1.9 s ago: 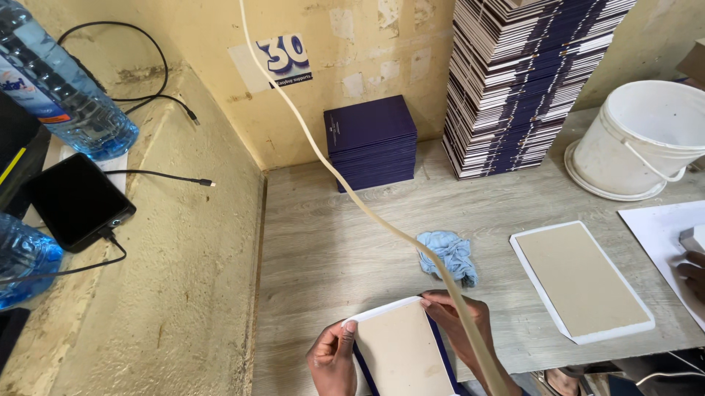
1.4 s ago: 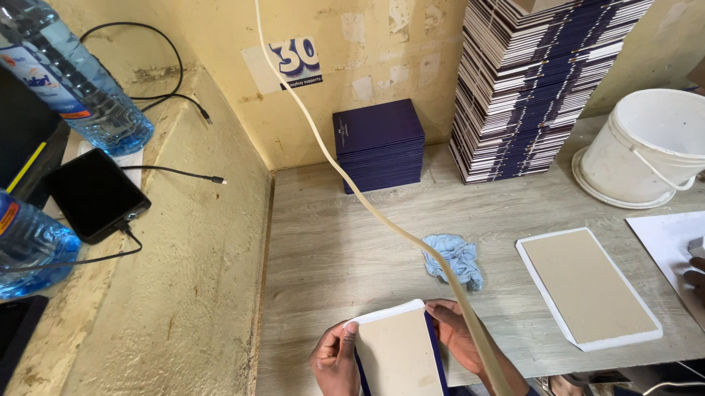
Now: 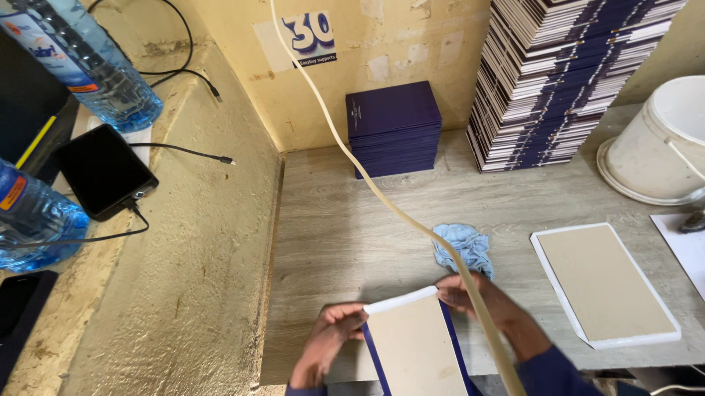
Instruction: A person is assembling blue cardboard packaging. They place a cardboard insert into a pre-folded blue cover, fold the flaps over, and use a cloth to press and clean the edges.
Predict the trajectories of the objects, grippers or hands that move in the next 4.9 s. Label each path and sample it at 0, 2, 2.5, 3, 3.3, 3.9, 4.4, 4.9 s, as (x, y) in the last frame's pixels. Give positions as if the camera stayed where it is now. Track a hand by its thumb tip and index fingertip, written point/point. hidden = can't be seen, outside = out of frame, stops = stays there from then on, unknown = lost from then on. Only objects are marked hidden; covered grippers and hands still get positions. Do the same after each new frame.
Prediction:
blue cover with cardboard insert: (415, 350) (402, 346) (390, 342) (379, 333) (395, 331) (402, 339) (398, 345) (406, 346)
light blue cloth: (463, 249) (429, 253) (408, 266) (469, 244) stops
left hand: (367, 317)/(374, 323) (389, 320)/(390, 301) unknown
right hand: (439, 296)/(441, 301) (436, 281)/(440, 283) (387, 298)/(364, 313) (419, 260)/(406, 245) (410, 285)/(400, 273) (414, 290)/(411, 277) (421, 294)/(412, 293) (426, 293)/(427, 303)

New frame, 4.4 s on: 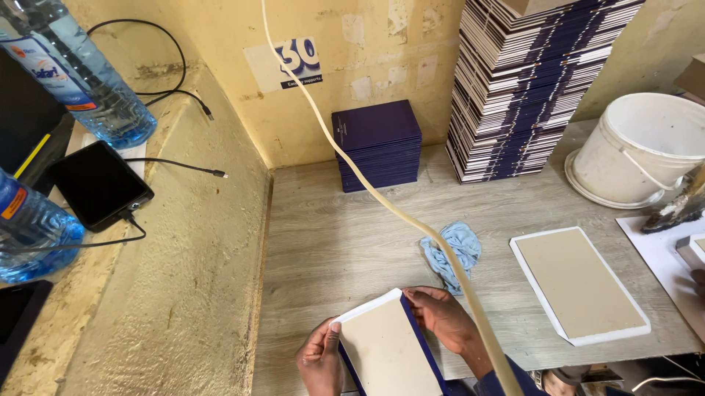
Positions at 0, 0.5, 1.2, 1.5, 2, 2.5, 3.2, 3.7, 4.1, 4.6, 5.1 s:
blue cover with cardboard insert: (389, 352) (397, 353) (397, 350) (396, 354) (395, 337) (389, 340) (386, 341) (385, 347) (404, 323) (375, 138) (371, 127)
light blue cloth: (452, 254) (452, 254) (452, 254) (452, 254) (452, 254) (452, 254) (364, 259) (350, 245) stops
left hand: (338, 331)/(337, 323) (353, 334)/(348, 326) (340, 324)/(345, 318) (350, 332)/(363, 325) (350, 302)/(360, 299) (375, 314)/(371, 295) (382, 318)/(378, 316) (346, 367)/outside unknown
right hand: (410, 300)/(401, 300) (414, 300)/(415, 310) (419, 294)/(416, 297) (416, 306)/(413, 322) (390, 308)/(397, 288) (452, 292)/(448, 289) (370, 298)/(377, 301) (416, 280)/(404, 286) (442, 306)/(443, 316) (393, 147)/(399, 151) (498, 247)/(497, 234)

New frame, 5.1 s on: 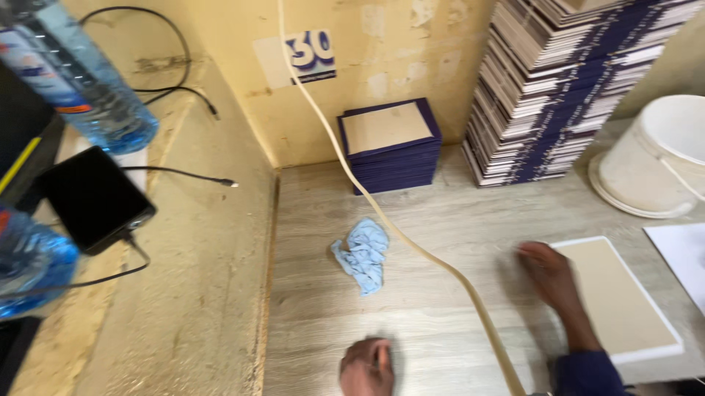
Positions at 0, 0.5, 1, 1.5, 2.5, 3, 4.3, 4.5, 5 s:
blue cover with cardboard insert: (611, 299) (588, 301) (586, 289) (441, 383) (419, 356) (415, 355) (423, 363) (452, 385) (417, 339)
left hand: (382, 349)/(390, 348) outside/(581, 351) (582, 393)/(578, 353) unknown
right hand: (520, 259)/(518, 245) (619, 318)/(623, 320) (626, 317)/(637, 297) (459, 360)/(472, 357) (403, 344)/(400, 331) (406, 321)/(411, 319) (449, 336)/(434, 256) (468, 375)/(471, 365) (423, 319)/(437, 298)

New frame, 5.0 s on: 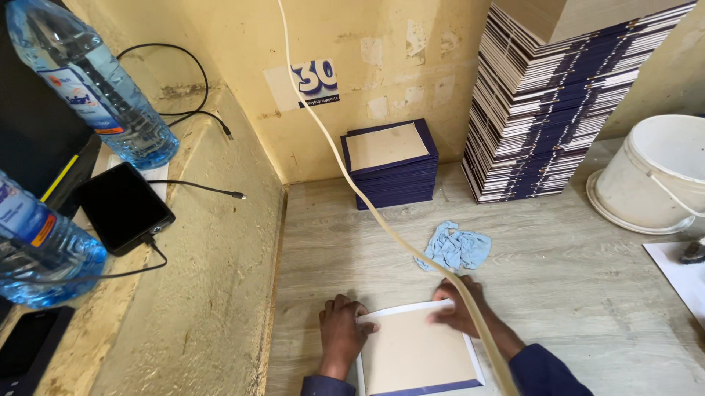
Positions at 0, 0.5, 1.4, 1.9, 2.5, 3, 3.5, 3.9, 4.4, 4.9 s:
blue cover with cardboard insert: (418, 350) (410, 350) (417, 353) (410, 357) (417, 380) (417, 366) (411, 364) (419, 365) (425, 360) (417, 352)
light blue cloth: (455, 247) (455, 247) (458, 269) (382, 267) (424, 223) stops
left hand: (378, 334)/(367, 325) (391, 343)/(382, 317) (390, 347)/(390, 318) (399, 391)/(390, 367) outside (364, 354)/(360, 344) (363, 345)/(359, 336) (371, 347)/(371, 341) (376, 327)/(388, 331) (373, 303)/(382, 300)
right hand: (422, 329)/(437, 309) (408, 346)/(411, 351) (447, 314)/(448, 313) (375, 294)/(369, 292) (418, 333)/(407, 328) (425, 318)/(419, 317) (437, 318)/(429, 319) (440, 313)/(437, 319) (455, 304)/(454, 299) (424, 297)/(423, 299)

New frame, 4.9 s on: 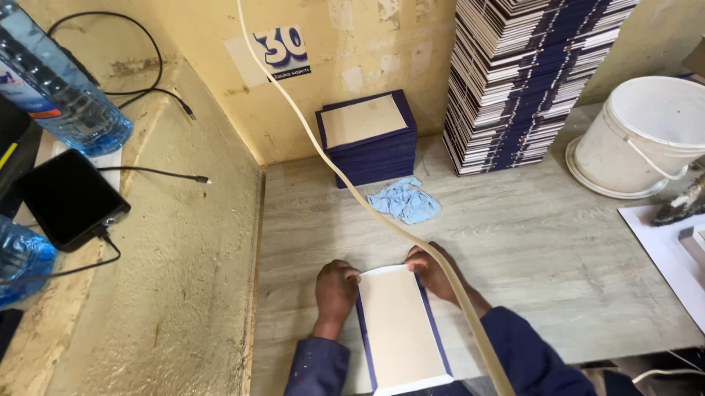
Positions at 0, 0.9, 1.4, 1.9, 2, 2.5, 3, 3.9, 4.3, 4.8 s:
blue cover with cardboard insert: (401, 329) (393, 330) (394, 338) (388, 333) (396, 336) (394, 343) (398, 341) (403, 342) (406, 346) (401, 338)
light blue cloth: (404, 200) (362, 252) (333, 261) (338, 207) stops
left hand: (355, 283)/(365, 281) (381, 298)/(377, 284) (391, 314)/(388, 320) unknown
right hand: (406, 275)/(406, 277) (380, 282)/(382, 278) (357, 284)/(355, 291) (369, 370)/(351, 363) (368, 354)/(360, 344) (411, 297)/(399, 295) (406, 291)/(404, 285) (423, 287)/(422, 292) (429, 294)/(437, 299) (409, 279)/(406, 281)

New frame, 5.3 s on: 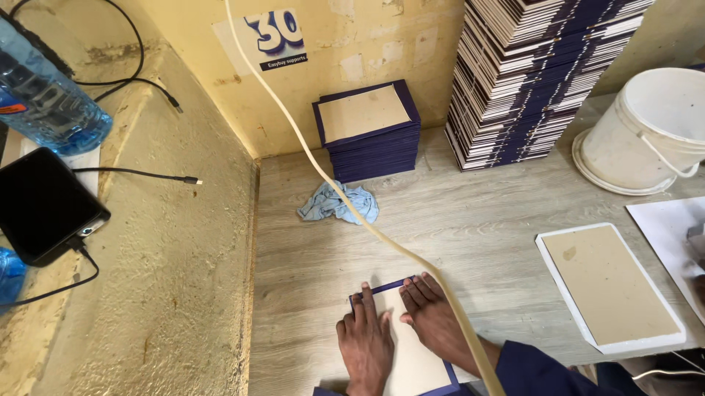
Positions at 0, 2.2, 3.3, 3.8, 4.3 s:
blue cover with cardboard insert: (405, 340) (444, 341) (437, 156) (363, 105) (368, 108)
left hand: (388, 317)/(366, 292) (377, 346)/(368, 314) (356, 141)/(324, 125) (358, 147)/(338, 144) (478, 312)/(476, 311)
right hand: (398, 323)/(402, 294) (479, 361)/(469, 363) (468, 191)/(463, 169) (370, 146)/(345, 130) (415, 240)/(405, 207)

